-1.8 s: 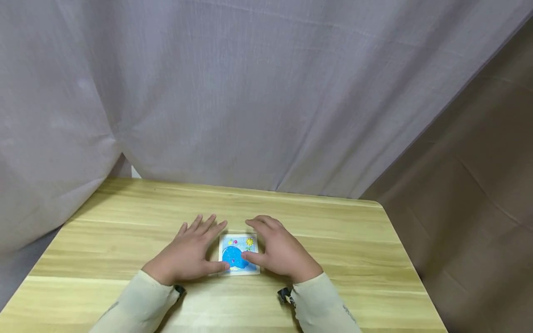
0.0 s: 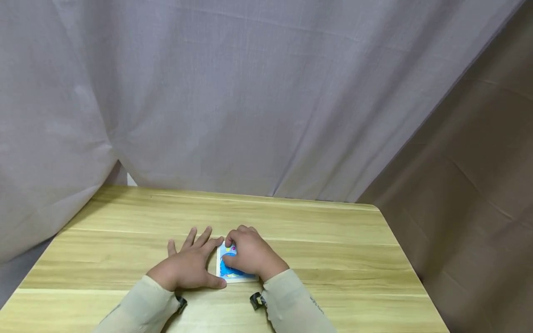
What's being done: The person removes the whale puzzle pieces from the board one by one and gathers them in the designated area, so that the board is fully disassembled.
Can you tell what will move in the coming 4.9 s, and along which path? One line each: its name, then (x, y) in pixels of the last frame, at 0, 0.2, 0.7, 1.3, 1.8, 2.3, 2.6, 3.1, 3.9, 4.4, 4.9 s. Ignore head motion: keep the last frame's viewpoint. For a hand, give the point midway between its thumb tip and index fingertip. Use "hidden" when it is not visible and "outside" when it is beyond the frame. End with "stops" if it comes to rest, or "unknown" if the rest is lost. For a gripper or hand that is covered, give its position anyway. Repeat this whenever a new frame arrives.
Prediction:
pale blue corner puzzle piece: (226, 249) (226, 249) (226, 249) (226, 250) (226, 250) (225, 249) (224, 249) (224, 249) (224, 249) (227, 250) (253, 233)
right hand: (235, 253) (236, 252) (234, 253) (234, 254) (234, 254) (234, 253) (234, 253) (234, 252) (230, 251) (235, 247) (262, 228)

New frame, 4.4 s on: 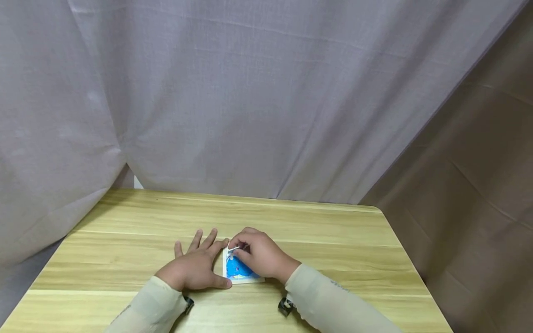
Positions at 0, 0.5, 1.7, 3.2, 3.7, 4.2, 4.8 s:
pale blue corner puzzle piece: (233, 251) (259, 235) (279, 230) hidden (278, 230) stops
right hand: (241, 249) (267, 229) (289, 227) (270, 231) (253, 245) (246, 248) (247, 250)

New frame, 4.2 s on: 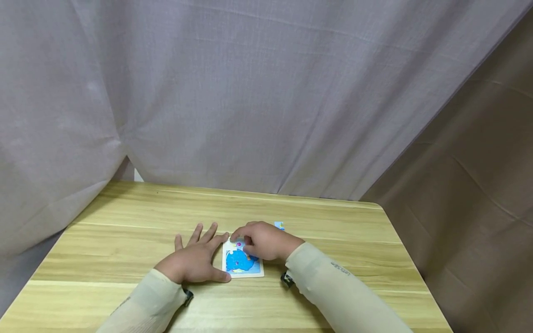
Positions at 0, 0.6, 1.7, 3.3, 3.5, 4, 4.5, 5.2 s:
puzzle piece with pink spot: (241, 244) (241, 244) (241, 243) (280, 215) (286, 216) (295, 222) stops
right hand: (246, 243) (248, 245) (250, 243) (291, 211) (298, 212) (305, 217) (305, 222) (306, 223)

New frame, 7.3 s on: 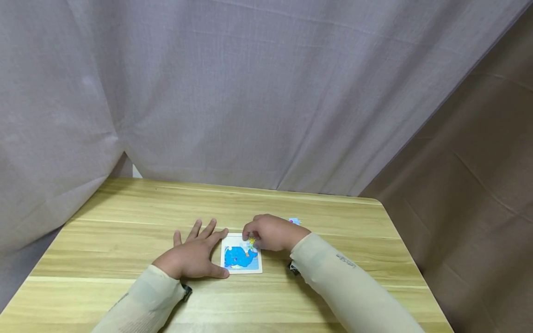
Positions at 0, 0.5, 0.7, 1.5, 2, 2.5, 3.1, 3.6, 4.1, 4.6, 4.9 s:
puzzle piece with yellow sun: (252, 241) (251, 241) (251, 241) (251, 243) (252, 244) (252, 240) (253, 240) (258, 230) (279, 215) (295, 211) (303, 212)
right hand: (259, 242) (260, 241) (261, 240) (258, 240) (260, 240) (260, 242) (260, 239) (267, 227) (290, 212) (306, 207) (315, 207)

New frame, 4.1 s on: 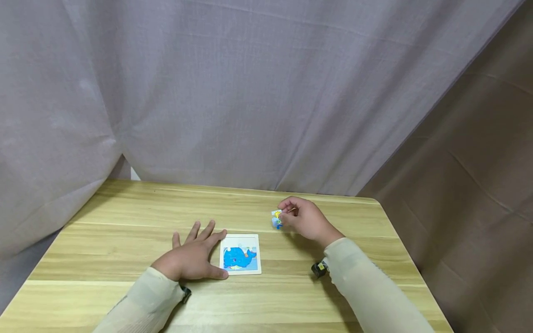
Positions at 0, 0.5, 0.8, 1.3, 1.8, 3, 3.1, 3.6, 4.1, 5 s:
puzzle piece with yellow sun: (277, 216) (293, 211) (301, 212) (310, 218) (310, 220) hidden hidden (309, 220) stops
right hand: (288, 213) (304, 208) (313, 207) (320, 213) (321, 215) (311, 212) (306, 211) (271, 226) (247, 240) (236, 248)

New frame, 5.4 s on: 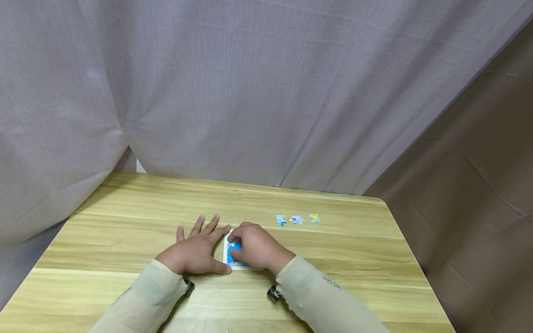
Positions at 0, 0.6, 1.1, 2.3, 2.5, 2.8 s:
blue whale head puzzle piece: (232, 249) (232, 248) (233, 247) (258, 228) (269, 224) hidden
right hand: (240, 245) (240, 247) (240, 247) (268, 224) (280, 222) unknown

